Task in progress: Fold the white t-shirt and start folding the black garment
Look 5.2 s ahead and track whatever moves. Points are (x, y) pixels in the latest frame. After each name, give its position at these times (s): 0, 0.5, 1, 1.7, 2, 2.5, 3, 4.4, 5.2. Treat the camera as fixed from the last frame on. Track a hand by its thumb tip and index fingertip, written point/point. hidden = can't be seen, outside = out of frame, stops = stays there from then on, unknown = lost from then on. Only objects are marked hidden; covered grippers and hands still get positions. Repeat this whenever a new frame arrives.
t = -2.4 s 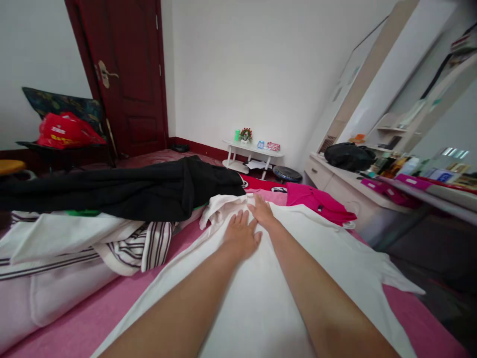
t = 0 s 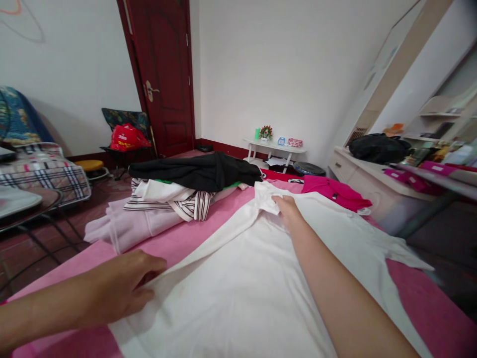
white t-shirt: (265, 278) (299, 272) (307, 248) (301, 246) (296, 240) (295, 236) (296, 239) (300, 252) (300, 252)
right hand: (271, 198)/(271, 197) (303, 187)/(303, 187) (310, 201)/(313, 201) (335, 210)/(347, 203) (288, 189)/(287, 188) (285, 185)/(287, 187) (271, 190)/(271, 183) (315, 214)/(317, 210) (321, 204)/(321, 203)

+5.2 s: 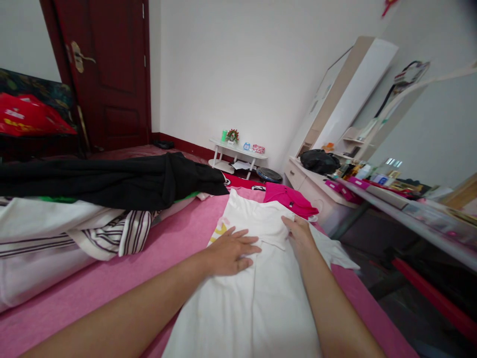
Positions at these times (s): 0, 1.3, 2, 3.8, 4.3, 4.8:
white t-shirt: (261, 273) (264, 280) (250, 307) (248, 268) (249, 265) (248, 262)
left hand: (250, 265)/(263, 251) (249, 248)/(251, 247) (239, 232)/(236, 233) (239, 202)/(240, 207) (239, 211)/(242, 198) (234, 211)/(237, 196)
right hand: (281, 216)/(281, 215) (326, 246)/(327, 246) (261, 251)/(256, 245) (276, 208)/(272, 204) (275, 206)/(273, 208) (272, 205)/(274, 198)

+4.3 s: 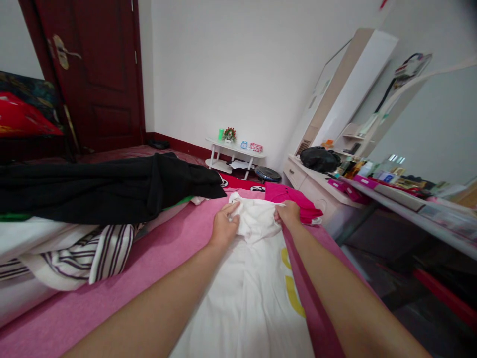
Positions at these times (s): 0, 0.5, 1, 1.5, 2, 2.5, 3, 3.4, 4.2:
white t-shirt: (250, 276) (249, 274) (246, 272) (242, 285) (242, 291) (244, 290) (237, 289) (236, 290) (241, 290)
left hand: (237, 217)/(241, 202) (232, 217)/(235, 200) (231, 220)/(238, 198) (244, 226)/(261, 215) (249, 240)/(244, 234) (250, 233)/(247, 224) (237, 210)/(233, 212) (225, 206)/(227, 210) (246, 237)/(242, 225)
right hand: (276, 209)/(274, 210) (273, 208)/(275, 200) (247, 208)/(249, 206) unknown

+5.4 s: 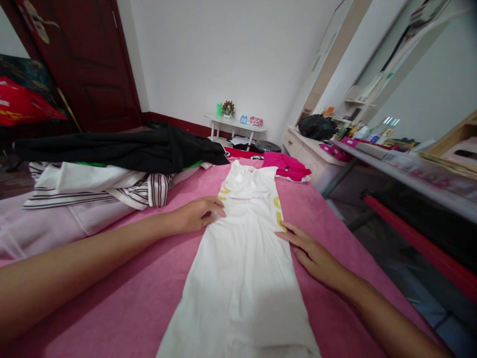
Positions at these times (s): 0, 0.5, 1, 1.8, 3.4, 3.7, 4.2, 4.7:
white t-shirt: (244, 249) (246, 242) (258, 223) (250, 218) (269, 137) (254, 173) (247, 210) (244, 214)
left hand: (214, 219)/(227, 218) (208, 288)/(224, 305) (235, 201)/(231, 207) (238, 178)/(230, 172) unknown
right hand: (293, 246)/(276, 234) (294, 293)/(275, 287) (292, 215)/(288, 218) (267, 186)/(269, 187) (303, 120)/(307, 121) (291, 195)/(286, 189) (263, 174)/(259, 166) (251, 177)/(254, 173)

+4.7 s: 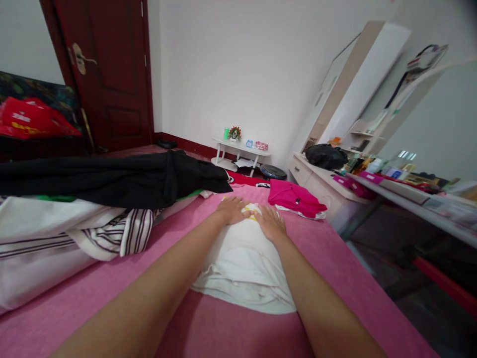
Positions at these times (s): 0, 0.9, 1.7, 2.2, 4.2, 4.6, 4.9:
white t-shirt: (246, 259) (246, 247) (264, 255) (266, 256) (298, 194) (290, 196) (292, 197)
left hand: (254, 211)/(249, 200) (227, 287)/(230, 252) (265, 270)/(261, 260) (272, 273)/(273, 266) (231, 222)/(238, 220) stops
right hand: (256, 211)/(259, 204) (260, 255)/(267, 238) (285, 247)/(281, 249) (280, 247)/(280, 235) (314, 198)/(317, 201) (294, 175)/(289, 178) unknown

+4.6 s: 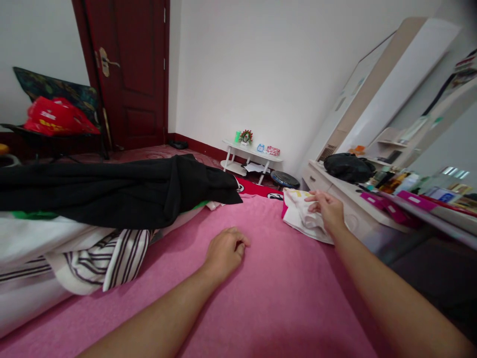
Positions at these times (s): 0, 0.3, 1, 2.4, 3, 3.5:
black garment: (130, 189) (130, 189) (130, 189) hidden (295, 338) (287, 342)

